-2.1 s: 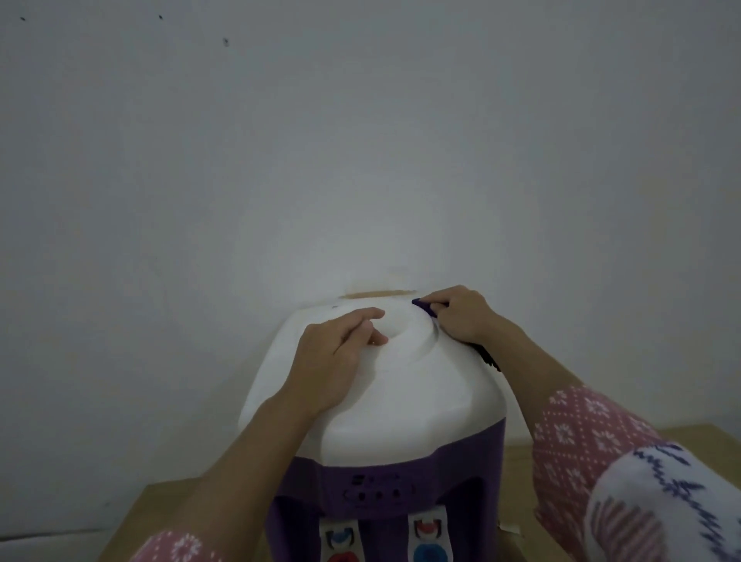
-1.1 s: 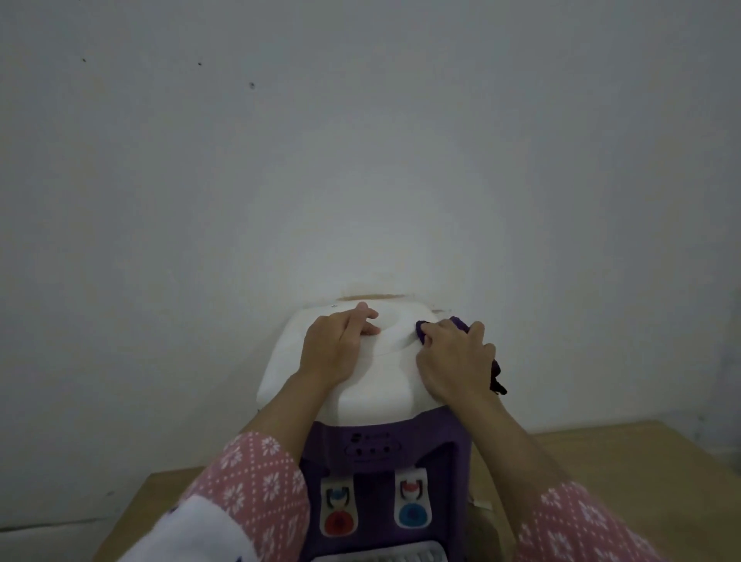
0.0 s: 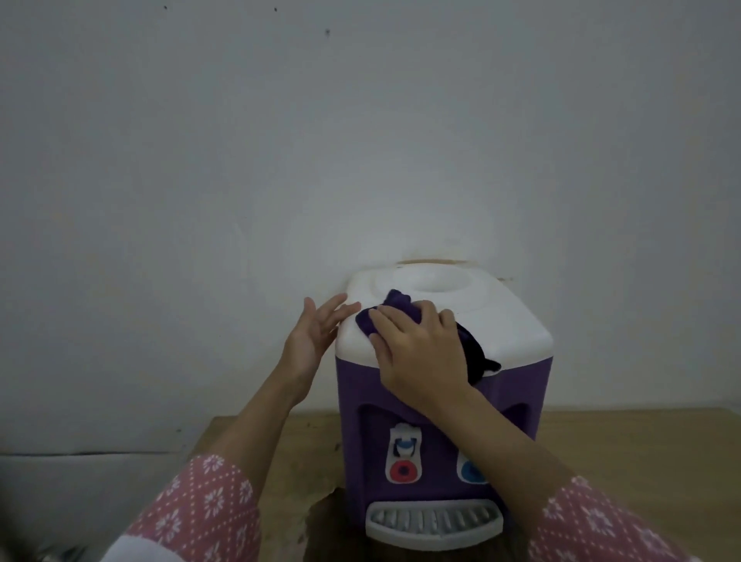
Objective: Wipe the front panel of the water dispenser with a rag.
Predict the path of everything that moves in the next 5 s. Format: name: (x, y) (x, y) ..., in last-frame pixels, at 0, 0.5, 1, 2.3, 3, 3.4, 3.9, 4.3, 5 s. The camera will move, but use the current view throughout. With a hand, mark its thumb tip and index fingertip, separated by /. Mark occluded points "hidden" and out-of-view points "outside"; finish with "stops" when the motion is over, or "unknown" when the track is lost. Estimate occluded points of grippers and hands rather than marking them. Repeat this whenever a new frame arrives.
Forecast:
purple and dark gray rag: (417, 327) (423, 317) (487, 340) (448, 392) (487, 391) (436, 369) (411, 389) (386, 412) (385, 368)
left hand: (310, 296)/(349, 296) (343, 313)/(375, 307) (387, 350)/(378, 310) (422, 449)/(421, 334) (421, 448)/(419, 332) (295, 364)/(313, 343) (290, 380)/(334, 380) (288, 396)/(344, 402) (296, 395)/(347, 402)
right hand: (380, 336)/(382, 319) (396, 325)/(382, 304) (459, 351)/(456, 328) (447, 419)/(417, 401) (475, 422)/(460, 385) (440, 402)/(411, 370) (376, 416)/(351, 391) (371, 453)/(345, 430) (362, 394)/(345, 361)

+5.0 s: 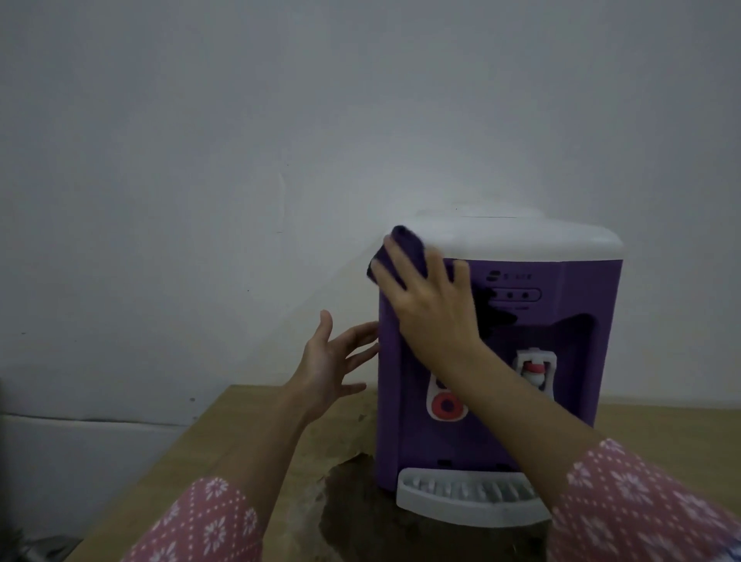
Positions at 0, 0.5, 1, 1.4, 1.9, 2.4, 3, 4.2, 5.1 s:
purple and dark gray rag: (431, 273) (473, 288) (444, 375) (382, 434) (359, 405) (450, 368) (395, 376) (377, 428) (386, 361)
left hand: (330, 307)/(384, 324) (331, 308)/(385, 326) (328, 310)/(383, 328) (346, 347)/(357, 345) (365, 370)/(353, 324) (432, 386)/(460, 347) (383, 367)/(382, 324) (384, 392)/(383, 353) (370, 388)/(403, 351)
right hand: (404, 305)/(388, 263) (460, 311)/(434, 275) (396, 395)/(382, 367) (363, 410)/(342, 382) (368, 375)/(344, 362) (466, 399)/(453, 361) (479, 394)/(475, 354) (421, 438)/(404, 382) (470, 436)/(456, 401)

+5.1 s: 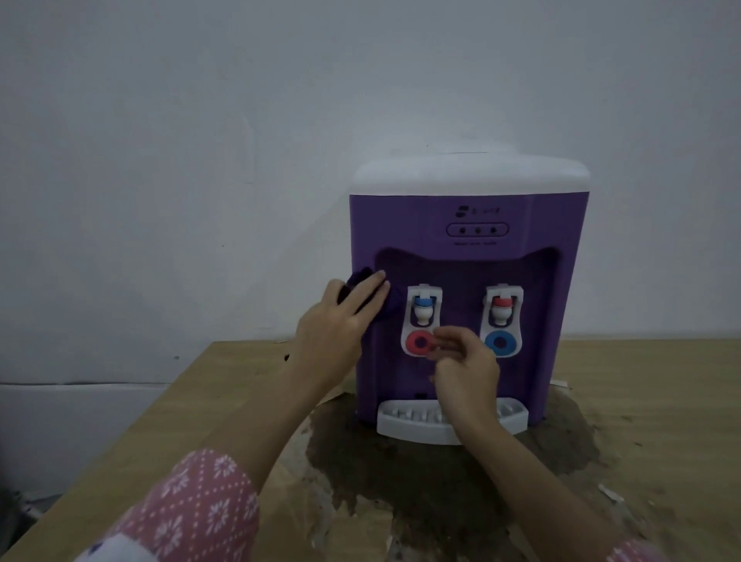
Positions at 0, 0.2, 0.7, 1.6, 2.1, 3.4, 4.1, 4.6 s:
purple and dark gray rag: (361, 299) (345, 330) (356, 315) (360, 409) (352, 440) (593, 259) (549, 170) (567, 160)
left hand: (347, 326)/(378, 289) (359, 357)/(378, 326) (359, 338)/(382, 308) (366, 401)/(396, 382) (371, 405)/(398, 382) (523, 263)/(526, 192) (551, 257)/(507, 147) (486, 174)/(458, 87)
right hand: (442, 363)/(428, 331) (458, 361)/(453, 320) (438, 363)/(439, 309) (438, 368)/(428, 317) (437, 369)/(440, 326) (585, 251)/(604, 214) (545, 187)/(536, 149) (569, 148)/(571, 134)

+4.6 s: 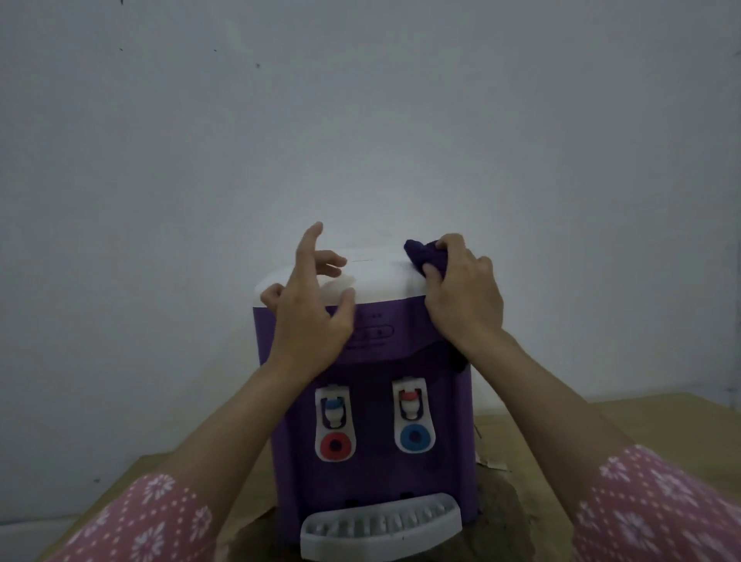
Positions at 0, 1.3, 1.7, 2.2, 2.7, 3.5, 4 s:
purple and dark gray rag: (435, 267) (333, 271) (431, 290) (466, 334) (403, 281) (493, 399) (496, 439)
left hand: (359, 288)/(321, 223) (261, 243)/(280, 225) (295, 265)/(309, 242) (338, 293)/(338, 261) (339, 304)/(334, 258) (412, 404)/(411, 339) (410, 416)/(412, 343)
right hand: (433, 257)/(435, 245) (324, 250)/(299, 256) (414, 249)/(385, 252) (477, 317)/(458, 291) (408, 311)/(388, 272) (495, 370)/(488, 335) (493, 404)/(490, 370)

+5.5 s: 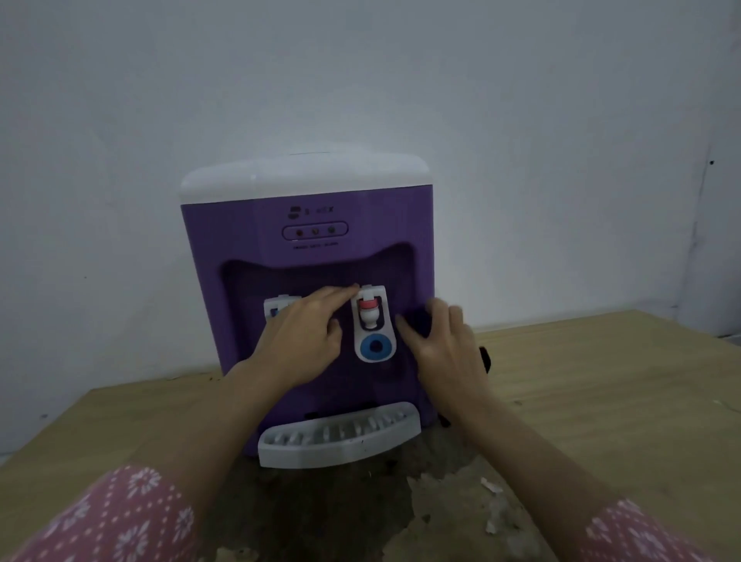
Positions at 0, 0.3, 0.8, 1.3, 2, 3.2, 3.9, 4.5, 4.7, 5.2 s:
purple and dark gray rag: (440, 342) (446, 358) (439, 354) (411, 310) (393, 300) (427, 391) (445, 352) (452, 395) (421, 454) (242, 458)
left hand: (332, 316)/(358, 276) (335, 317)/(359, 277) (353, 327)/(347, 288) (348, 338)/(351, 293) (354, 345)/(356, 299) (364, 411)/(376, 377) (346, 416)/(368, 394) (291, 437)/(314, 412) (287, 440)/(304, 415) (254, 413)/(240, 358)
right hand: (420, 353)/(409, 322) (418, 374)/(405, 348) (427, 345)/(411, 320) (406, 297)/(388, 267) (391, 321)/(372, 291) (409, 389)/(393, 356) (429, 379)/(420, 363) (413, 386)/(403, 372) (384, 386)/(353, 368) (246, 364)/(237, 362)

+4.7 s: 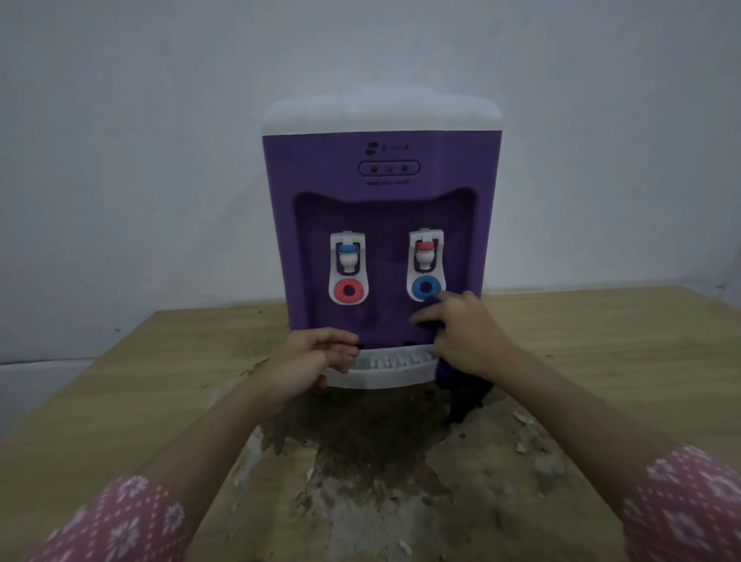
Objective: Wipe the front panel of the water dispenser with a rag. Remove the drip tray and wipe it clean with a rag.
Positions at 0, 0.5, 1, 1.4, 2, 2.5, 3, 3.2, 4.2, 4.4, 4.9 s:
purple and dark gray rag: (463, 382) (313, 364) (274, 341) (278, 353) (387, 399) (432, 382) (443, 381) (455, 381) (415, 385) (446, 380) (460, 365)
white plastic drip tray: (382, 367) (382, 367) (382, 367) (382, 367) (382, 367) (382, 367) (385, 371) (384, 373) (371, 332) (357, 342) (368, 338)
left hand: (346, 358)/(363, 338) (325, 328)/(315, 279) (284, 333)/(308, 294) (314, 347)/(334, 321) (386, 337)/(401, 322) (365, 349)/(370, 326) (374, 380)/(372, 342) (380, 384)/(375, 346) (375, 325)/(358, 323) (359, 336)/(349, 323) (374, 337)/(356, 317)
right hand: (433, 322)/(405, 305) (318, 286)/(307, 285) (392, 321)/(366, 306) (396, 335)/(370, 325) (382, 336)/(381, 316) (412, 322)/(414, 310) (424, 324)/(427, 313) (430, 318)/(438, 308) (392, 340)/(387, 302) (440, 302)/(434, 266) (457, 288)/(465, 252)

